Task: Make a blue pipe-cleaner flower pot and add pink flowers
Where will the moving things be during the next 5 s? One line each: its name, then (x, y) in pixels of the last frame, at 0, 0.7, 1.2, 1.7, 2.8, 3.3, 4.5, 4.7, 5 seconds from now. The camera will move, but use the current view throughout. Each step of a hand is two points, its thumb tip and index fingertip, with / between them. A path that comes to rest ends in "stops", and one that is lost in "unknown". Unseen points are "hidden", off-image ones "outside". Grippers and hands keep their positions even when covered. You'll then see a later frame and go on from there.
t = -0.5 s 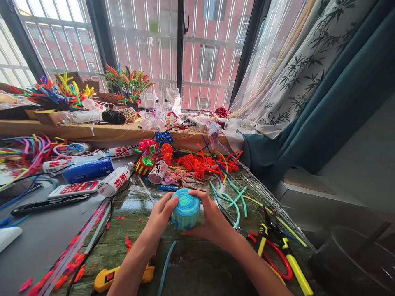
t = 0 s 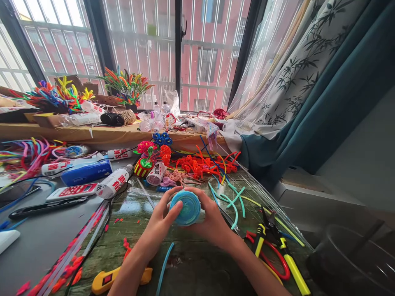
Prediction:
blue pipe-cleaner flower pot: (185, 208) (185, 214) (186, 215) (186, 216) (187, 206) (190, 213) (192, 220) stops
left hand: (182, 199)/(182, 190) (188, 202)/(185, 193) (188, 205)/(185, 193) (186, 207)/(186, 193) (171, 192)/(185, 191) (176, 203)/(186, 197) (180, 207)/(190, 205) (179, 208)/(188, 205) (181, 209)/(191, 207)
right hand: (181, 227)/(184, 192) (189, 210)/(186, 195) (189, 209)/(184, 199) (189, 214)/(183, 202) (183, 229)/(184, 194) (188, 238)/(183, 199) (191, 248)/(182, 213) stops

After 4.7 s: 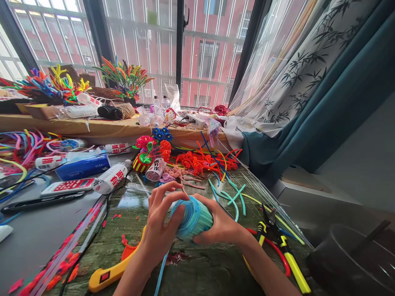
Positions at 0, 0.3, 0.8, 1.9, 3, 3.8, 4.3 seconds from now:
blue pipe-cleaner flower pot: (192, 218) (193, 219) (193, 222) (190, 211) stops
left hand: (179, 205)/(189, 202) (181, 206)/(192, 204) (183, 208)/(193, 206) (184, 202)/(185, 193) (179, 195)/(185, 189) (194, 205)/(191, 187) (194, 206)/(190, 189)
right hand: (192, 247)/(181, 208) (191, 248)/(180, 209) (193, 251)/(180, 211) (184, 235)/(190, 195) (183, 240)/(187, 195) (185, 229)/(195, 196) (184, 230)/(195, 198)

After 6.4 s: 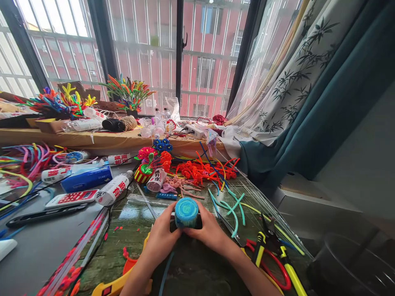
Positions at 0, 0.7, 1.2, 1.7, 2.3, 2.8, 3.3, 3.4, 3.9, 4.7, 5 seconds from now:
left hand: (179, 229)/(182, 204) (179, 210)/(180, 207) (179, 212)/(180, 209) (178, 212)/(180, 209) (177, 212)/(180, 207) (178, 212)/(181, 208) (178, 211)/(180, 209) (179, 210)/(180, 209) (179, 213)/(180, 208) stops
right hand: (184, 232)/(185, 201) (193, 230)/(185, 202) (194, 226)/(184, 202) (194, 227)/(184, 203) (195, 230)/(182, 208) (195, 233)/(184, 207) (199, 228)/(186, 205) (198, 228)/(186, 206) (200, 227)/(184, 210) (198, 227)/(184, 209) (197, 231)/(185, 210)

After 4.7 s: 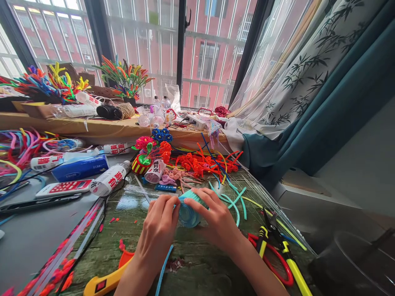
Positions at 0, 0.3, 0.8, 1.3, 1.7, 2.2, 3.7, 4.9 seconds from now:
blue pipe-cleaner flower pot: (189, 209) (190, 210) (190, 211) (190, 209) (188, 215) (191, 220) (190, 221) (197, 228)
left hand: (177, 207)/(181, 202) (179, 208)/(182, 203) (179, 208)/(182, 203) (172, 200)/(175, 199) (178, 205)/(180, 206) (181, 207)/(184, 210) (183, 203)/(187, 192) (183, 212)/(187, 222)
right hand: (198, 221)/(184, 202) (196, 225)/(185, 203) (198, 224)/(185, 203) (195, 227)/(192, 192) (198, 236)/(188, 200) (206, 236)/(186, 208) (204, 234)/(201, 197) (199, 262)/(186, 210)

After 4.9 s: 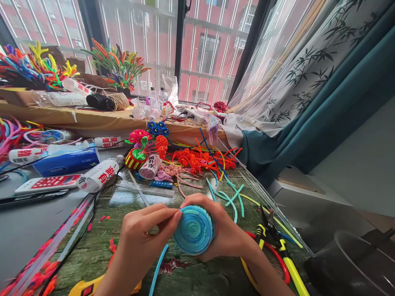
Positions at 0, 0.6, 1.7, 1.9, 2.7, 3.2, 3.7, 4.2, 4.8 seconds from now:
blue pipe-cleaner flower pot: (194, 229) (196, 225) (195, 224) (196, 224) (198, 222) (198, 223) stops
left hand: (179, 213)/(183, 223) (177, 219)/(179, 222) (176, 224)/(177, 221) (177, 221)/(179, 219) (175, 224)/(179, 224) (171, 227)/(174, 220) (175, 223)/(178, 219) (176, 223)/(177, 229) (180, 228)/(176, 232)
right hand: (195, 264)/(183, 209) (192, 253)/(186, 204) (188, 239)/(182, 205) (187, 241)/(184, 205) (188, 239)/(193, 203) (188, 231)/(192, 206) (190, 229)/(192, 206) (190, 226)/(192, 206) (187, 237)/(192, 207)

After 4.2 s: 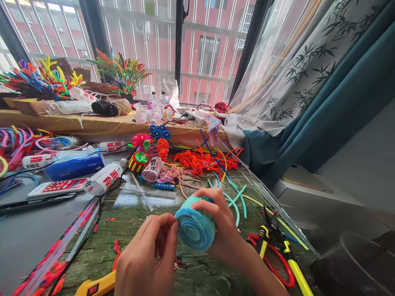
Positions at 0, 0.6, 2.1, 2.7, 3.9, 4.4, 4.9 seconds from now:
blue pipe-cleaner flower pot: (196, 224) (197, 226) (202, 228) (200, 236) (202, 235) (203, 237) (202, 240)
left hand: (175, 224)/(176, 230) (179, 229)/(176, 233) (192, 221)/(202, 209) (184, 229)/(192, 234) (188, 225)/(194, 214) (186, 228)/(192, 219) (188, 231)/(197, 219)
right hand: (191, 227)/(190, 208) (187, 238)/(190, 208) (205, 266)/(195, 208) (213, 287)/(192, 213) (216, 290)/(195, 214) (215, 292)/(195, 216) (215, 295)/(195, 218)

